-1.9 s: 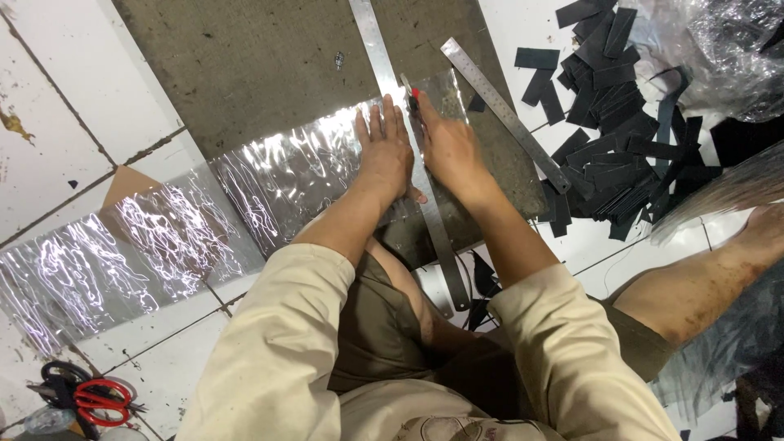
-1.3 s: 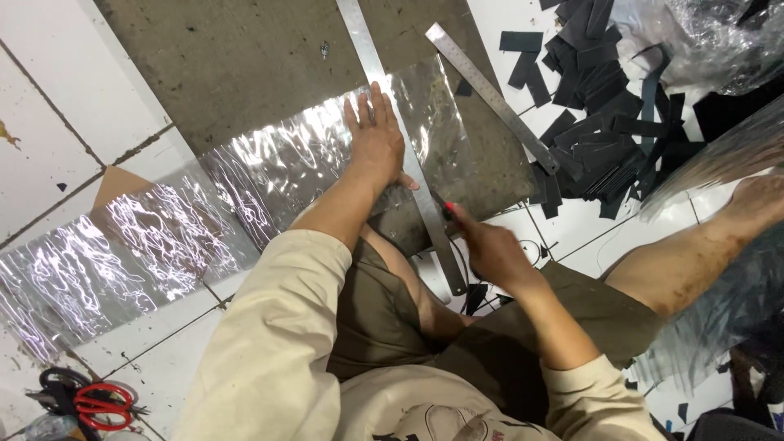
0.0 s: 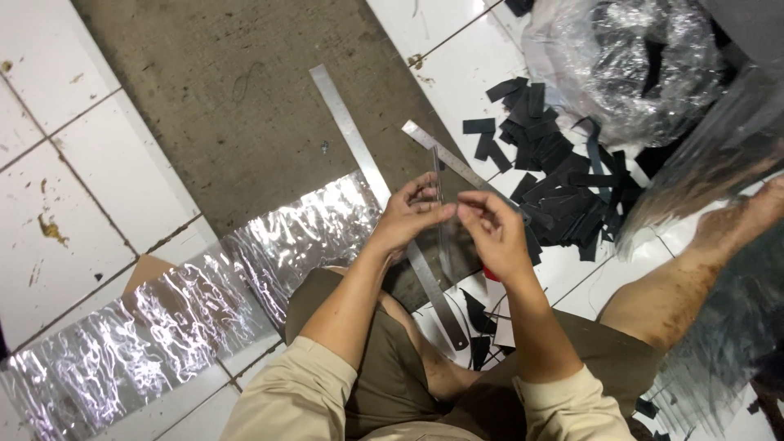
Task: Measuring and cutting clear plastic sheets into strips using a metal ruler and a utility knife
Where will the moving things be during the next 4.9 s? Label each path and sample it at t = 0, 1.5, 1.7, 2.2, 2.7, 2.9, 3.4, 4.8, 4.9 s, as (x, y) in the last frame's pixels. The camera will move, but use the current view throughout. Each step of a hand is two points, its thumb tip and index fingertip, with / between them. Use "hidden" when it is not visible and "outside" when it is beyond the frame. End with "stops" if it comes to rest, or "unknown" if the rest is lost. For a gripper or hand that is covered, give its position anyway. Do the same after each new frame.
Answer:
small clear plastic strip: (442, 208) (472, 211) stops
left hand: (455, 209)/(432, 176) (463, 228)/(453, 171) (460, 212)/(455, 175) (464, 210)/(456, 173) (463, 217)/(454, 178) (462, 219)/(454, 179) (464, 221)/(453, 180) (465, 223)/(461, 185) (465, 222)/(461, 186)
right hand: (459, 211)/(459, 196) (467, 209)/(462, 199) (467, 207)/(462, 200) (479, 199)/(484, 188) (465, 200)/(463, 198) (467, 200)/(464, 197) (460, 205)/(462, 193) (461, 199)/(463, 196) (463, 195)/(462, 193)

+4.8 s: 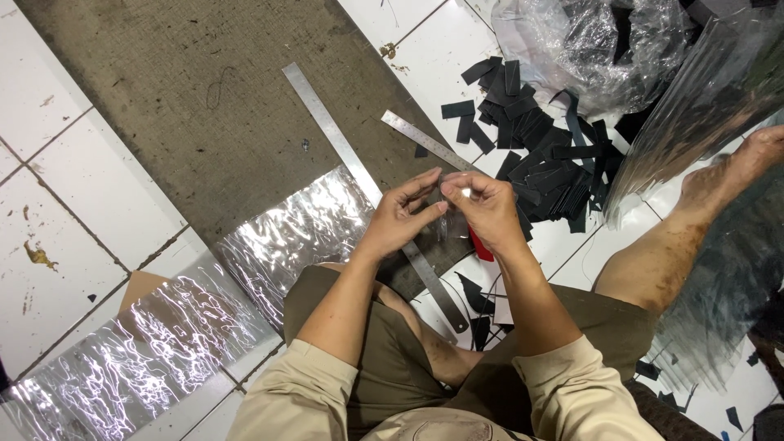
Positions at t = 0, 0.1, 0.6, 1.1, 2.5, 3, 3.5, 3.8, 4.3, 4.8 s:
left hand: (448, 211)/(440, 173) (447, 210)/(440, 174) (452, 207)/(444, 173) (454, 208)/(446, 175) (440, 194)/(441, 177) stops
right hand: (441, 187)/(442, 184) (442, 183)/(442, 181) (449, 181)/(444, 182) (446, 179)/(443, 179) (442, 189)/(444, 180) (456, 187)/(458, 163) (454, 198)/(445, 193) (441, 203)/(445, 187) (443, 201)/(443, 188) (447, 193)/(444, 185)

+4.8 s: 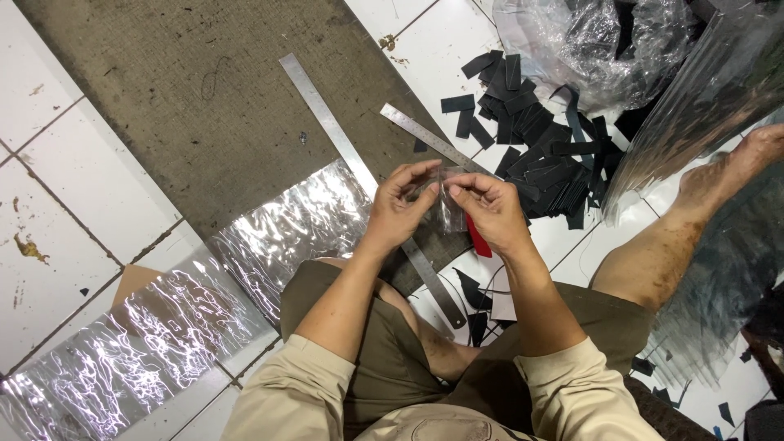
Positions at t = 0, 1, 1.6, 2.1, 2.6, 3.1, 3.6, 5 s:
left hand: (442, 187)/(439, 165) (447, 194)/(439, 183) (439, 190)/(438, 185) (445, 191)/(441, 185) (441, 190)/(438, 185) (441, 189)/(442, 183) (443, 187)/(437, 170) (442, 185)/(434, 175)
right hand: (449, 189)/(446, 181) (449, 177)/(448, 184) (448, 185)/(447, 183) (449, 186)/(447, 184) (452, 189)/(448, 186) (457, 190)/(469, 160) (455, 192)/(449, 182) (433, 214)/(467, 153)

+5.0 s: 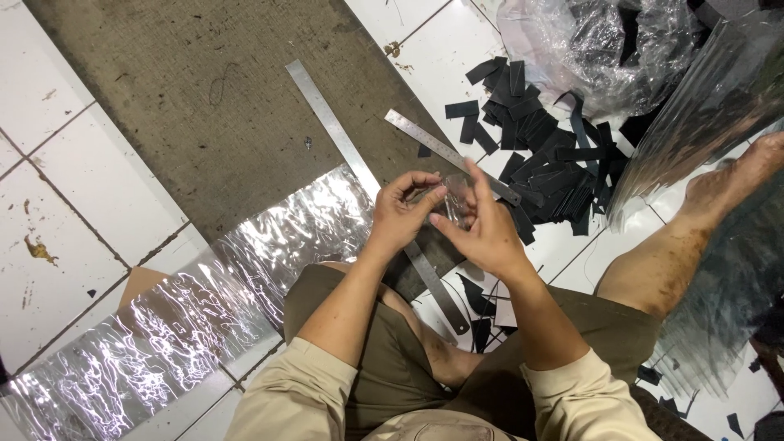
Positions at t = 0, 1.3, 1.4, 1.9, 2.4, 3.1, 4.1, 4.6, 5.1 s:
long steel ruler: (374, 194) (370, 185) (366, 179) (343, 206) (345, 208) (357, 198) (361, 218) (361, 220) (363, 230)
red utility knife: (483, 251) (483, 251) (483, 251) (483, 251) (483, 251) (483, 251) (483, 251) (500, 264) (508, 282)
long clear plastic sheet: (198, 309) (198, 309) (198, 309) (235, 307) (234, 302) (249, 276) (241, 292) stops
small clear plastic strip: (453, 201) (439, 78) (439, 78) (439, 78) (439, 78) (439, 78) (439, 78) hidden hidden
left hand: (445, 190)/(438, 180) (350, 160)/(343, 151) (332, 179)/(317, 164) (261, 250)/(217, 237) (249, 253)/(221, 260) (305, 230)/(283, 200) (383, 251)/(340, 181) (383, 255)/(344, 181) (379, 268)/(352, 191)
right hand: (436, 219)/(470, 158) (421, 288)/(433, 257) (427, 292)/(434, 259) (413, 298)/(418, 269) (418, 294)/(419, 270) (406, 256)/(413, 235) (406, 240)/(417, 217) (497, 278)/(501, 248) (474, 197)/(478, 176)

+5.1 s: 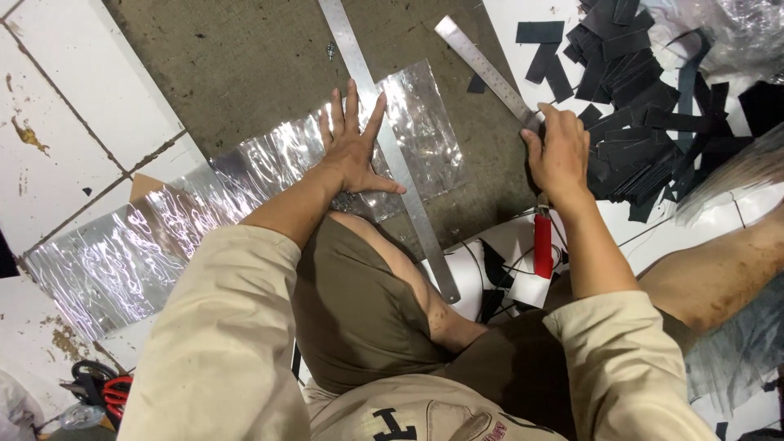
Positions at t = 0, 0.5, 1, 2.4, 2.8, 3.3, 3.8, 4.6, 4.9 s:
short steel ruler: (503, 91) (517, 140) (528, 160) (531, 155) (528, 159) (524, 159) (528, 153) (522, 155) (515, 157)
right hand: (529, 131)/(542, 105) (556, 140)/(562, 142) (520, 158)/(544, 153) (524, 154)/(547, 147) (520, 160)/(543, 152) (517, 158)/(539, 151) (523, 151)/(545, 146) (515, 154)/(536, 146) (507, 159)/(529, 151)

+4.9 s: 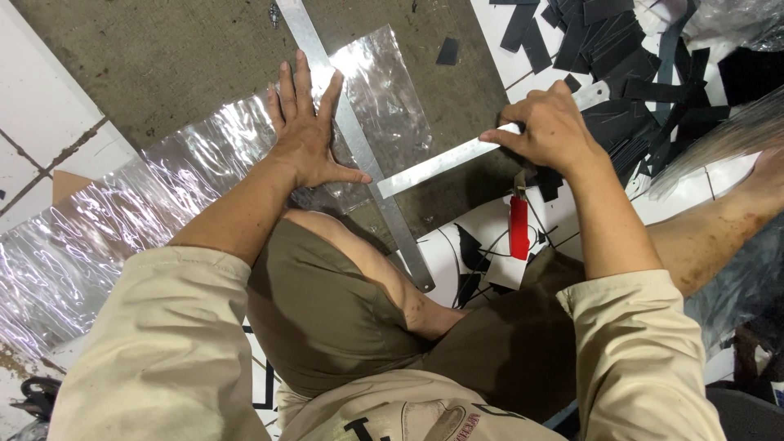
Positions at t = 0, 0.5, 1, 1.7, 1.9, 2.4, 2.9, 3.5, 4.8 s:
short steel ruler: (492, 140) (497, 66) (462, 22) (460, 19) (459, 19) (460, 19) (509, 136) (507, 156) (503, 153)
right hand: (484, 141)/(507, 131) (493, 61)/(525, 58) (454, 14)/(487, 15) (449, 15)/(481, 10) (449, 15)/(483, 11) (450, 14)/(482, 11) (504, 137)/(527, 125) (500, 157)/(522, 143) (498, 153)/(520, 145)

